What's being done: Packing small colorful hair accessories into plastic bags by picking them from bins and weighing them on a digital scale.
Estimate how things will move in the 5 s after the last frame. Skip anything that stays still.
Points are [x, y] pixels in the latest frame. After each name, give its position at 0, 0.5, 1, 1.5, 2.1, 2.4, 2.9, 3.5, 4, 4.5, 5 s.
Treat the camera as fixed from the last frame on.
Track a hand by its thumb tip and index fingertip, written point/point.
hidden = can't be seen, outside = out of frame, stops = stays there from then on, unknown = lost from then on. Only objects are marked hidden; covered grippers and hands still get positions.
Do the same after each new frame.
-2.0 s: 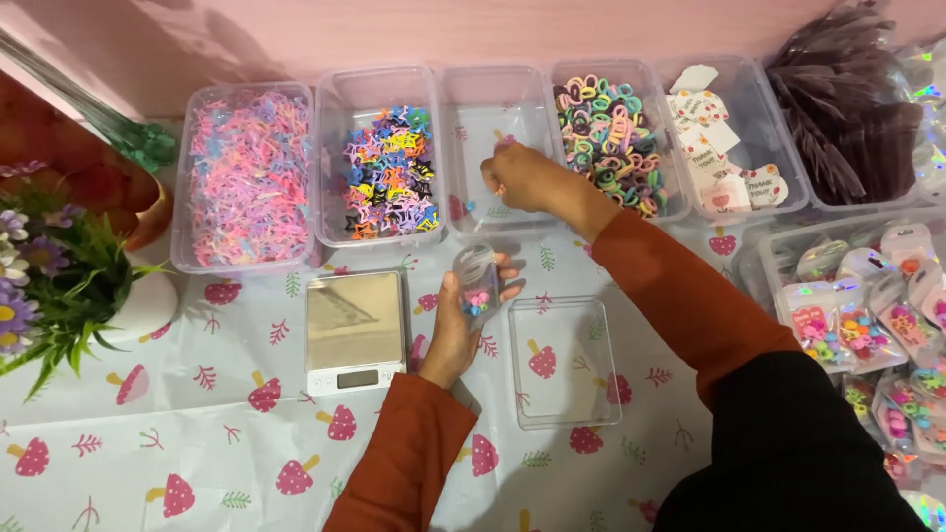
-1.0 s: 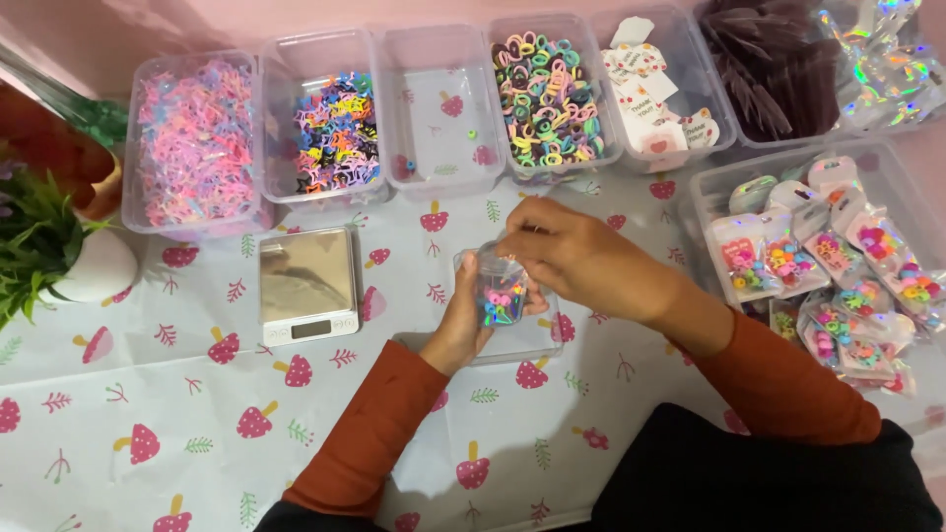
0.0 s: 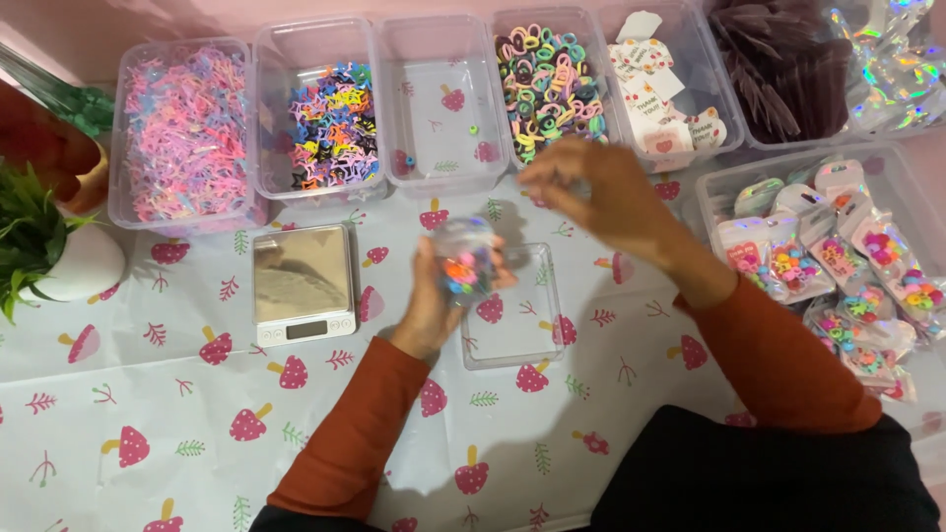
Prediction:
clear holographic pouch with colorful beads: [464, 263] [399, 244] [399, 246] [409, 246] [485, 287] [501, 306] [493, 296] [504, 295] stops
small bunch of pink and orange beads: [463, 267] [398, 249] [399, 251] [406, 252] [479, 290] [498, 309] [490, 304] [499, 310] [506, 310] hidden hidden
small green bead: [475, 130] [438, 137] [410, 142] [419, 156] [501, 255] [517, 288] hidden hidden hidden hidden hidden
small pink thank-you card: hidden hidden hidden hidden hidden hidden hidden hidden hidden [580, 103] [515, 270]
left hand: [419, 234]/[500, 239] [354, 235]/[423, 220] [352, 234]/[427, 219] [363, 232]/[435, 219] [446, 257]/[520, 259] [465, 275]/[535, 281] [455, 276]/[525, 271] [472, 280]/[533, 275] [480, 281]/[537, 281] [480, 281]/[537, 280] [460, 264]/[535, 275]
right hand: [537, 192]/[524, 184] [489, 130]/[471, 122] [418, 149]/[412, 148] [426, 164]/[420, 163] [504, 262]/[489, 247] [517, 288]/[503, 280] [551, 222]/[541, 219] [666, 77]/[663, 60] [654, 103]/[652, 77] [601, 95]/[588, 75] [529, 256]/[525, 250]

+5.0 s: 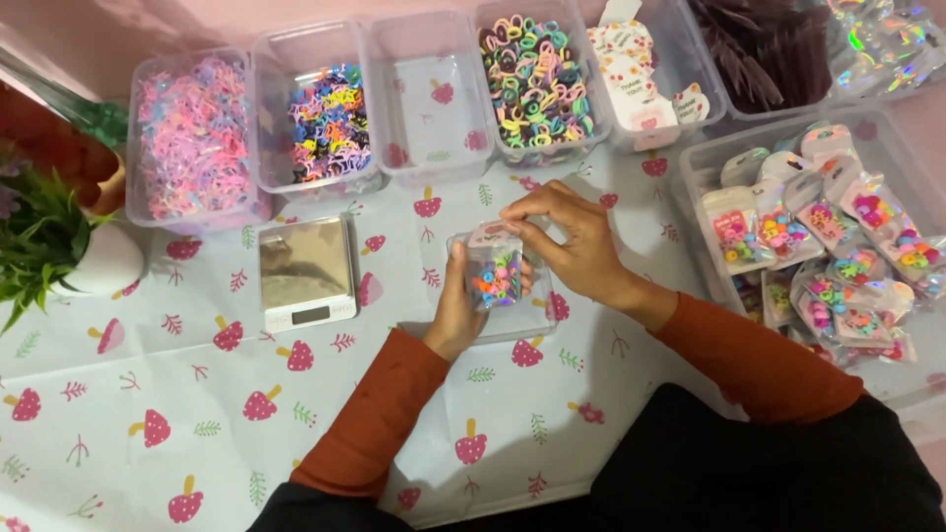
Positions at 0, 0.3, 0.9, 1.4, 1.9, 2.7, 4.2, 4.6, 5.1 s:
clear holographic pouch with colorful beads: [495, 272] [493, 270] [491, 269] [490, 274] [491, 274] [503, 260] [653, 133] [765, 210] [748, 214]
small pink thank-you card: [495, 236] [493, 239] [491, 247] [490, 262] [490, 270] [502, 262] [644, 134] [761, 212] hidden
left hand: [449, 239]/[522, 248] [443, 236]/[520, 250] [451, 240]/[515, 238] [457, 244]/[509, 236] [447, 240]/[507, 237] [496, 244]/[495, 237] [437, 224]/[445, 211] stops
right hand: [508, 223]/[503, 216] [513, 220]/[506, 219] [509, 224]/[503, 230] [493, 254]/[494, 251] [495, 260]/[486, 251] [508, 242]/[498, 206] [672, 113]/[685, 80] [781, 183]/[774, 153] [682, 183]/[671, 157]

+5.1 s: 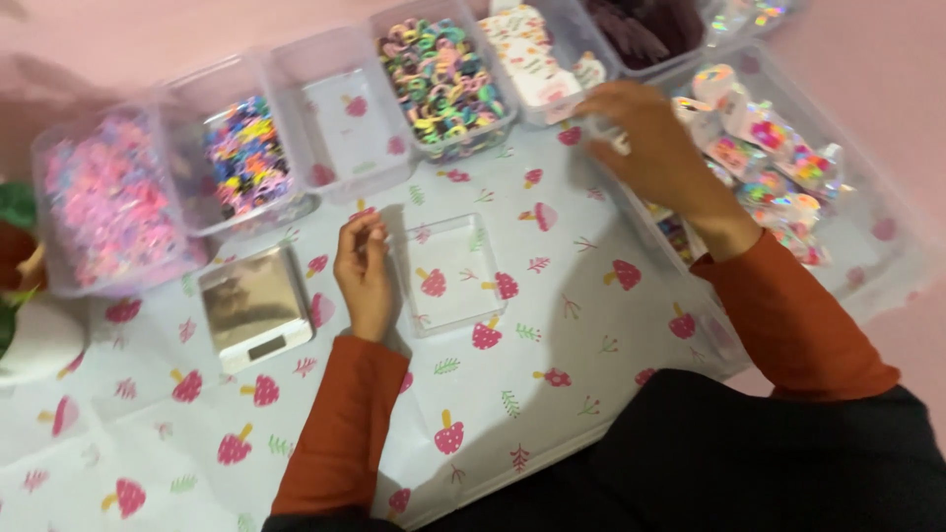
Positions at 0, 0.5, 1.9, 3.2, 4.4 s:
empty clear plastic bin: [343, 114] [336, 107] [306, 108] [233, 159] [231, 154]
clear bin of colorful star clips: [232, 148] [232, 146] [243, 142] [328, 108] [341, 109]
left hand: [374, 231]/[377, 219] [249, 240]/[229, 216] [231, 256]/[238, 256] [249, 244]/[234, 242] [350, 214]/[326, 177]
right hand: [585, 139]/[570, 118] [423, 167]/[405, 151] [330, 256]/[281, 212] [402, 156]/[400, 152] [503, 96]/[493, 71]

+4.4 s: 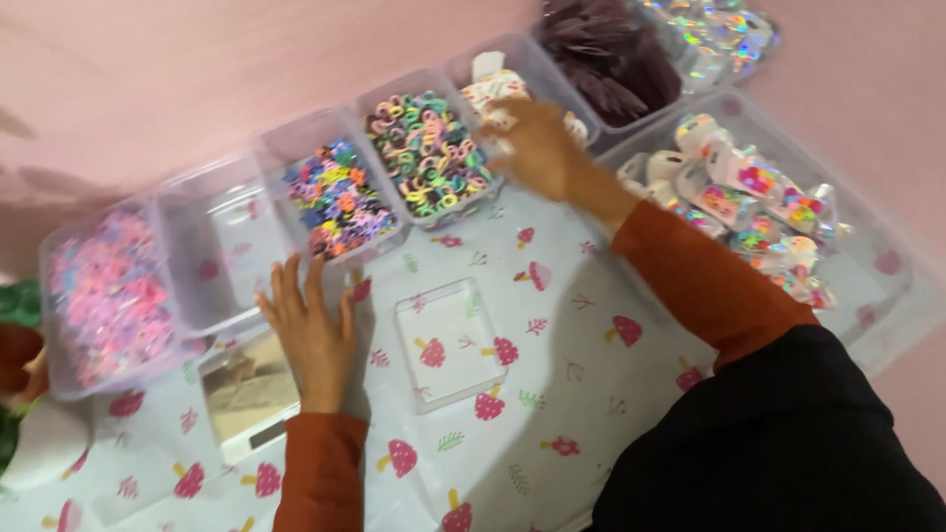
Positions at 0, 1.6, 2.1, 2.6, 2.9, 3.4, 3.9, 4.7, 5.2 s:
clear holographic pouch: hidden hidden [425, 319] [392, 300] [402, 306] [399, 301] [410, 305] [416, 309] [422, 335]
left hand: [345, 293]/[318, 260] [356, 293]/[341, 265] [406, 311]/[384, 280] [353, 299]/[347, 283] [371, 302]/[369, 286] [366, 301]/[364, 285] [410, 310]/[400, 289] [417, 312]/[412, 305] [408, 315]/[405, 318]

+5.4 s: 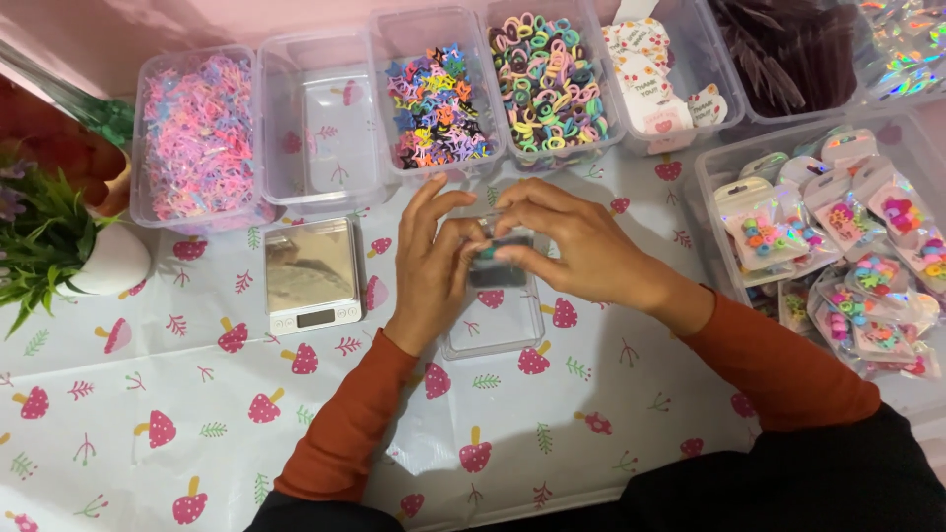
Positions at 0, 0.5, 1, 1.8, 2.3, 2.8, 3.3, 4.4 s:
clear holographic pouch: [500, 260] [490, 272] [487, 272] [414, 235] [411, 238] [413, 239] [412, 238] [403, 241]
black star hair clip: hidden hidden hidden hidden hidden hidden [473, 238] [479, 289]
lavender star hair clip: hidden hidden hidden hidden hidden hidden [479, 289] [516, 317]
left hand: [483, 237]/[480, 242] [465, 237]/[522, 218] [452, 250]/[523, 230] [374, 192]/[436, 196] [365, 199]/[415, 193] [362, 200]/[423, 196] [366, 200]/[418, 193] [343, 213]/[416, 196]
right hand: [510, 238]/[504, 237] [495, 251]/[494, 249] [492, 263]/[491, 262] [517, 199]/[504, 174] [455, 149]/[442, 133] [459, 135]/[448, 132] [461, 252]/[450, 243] [487, 284]/[480, 277]

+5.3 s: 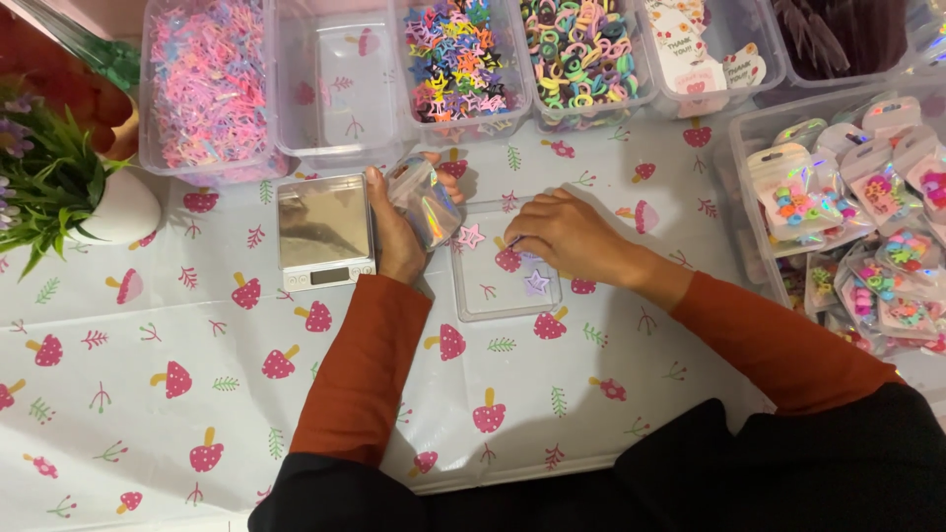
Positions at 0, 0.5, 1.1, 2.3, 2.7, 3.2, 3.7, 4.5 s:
clear holographic pouch: [426, 204] [425, 202] [414, 202] [502, 287] [493, 289] [509, 292] [499, 279] [424, 230]
black star hair clip: [516, 242] [483, 239] stops
lavender star hair clip: [537, 281] [528, 275] [533, 254] [504, 268] [496, 304] [510, 305] [479, 283] [432, 250]
left hand: [367, 169]/[440, 157] [369, 167]/[435, 153] [347, 170]/[421, 157] [473, 252]/[521, 246] [454, 248]/[524, 260] [470, 249]/[532, 261] [483, 242]/[527, 236] [390, 207]/[449, 189]
right hand: [511, 246]/[510, 242] [541, 295]/[531, 284] [498, 102]/[478, 71] [510, 257]/[507, 262] [502, 278]/[494, 264] [504, 278]/[508, 272] [500, 271]/[501, 265] [499, 245]/[484, 226]

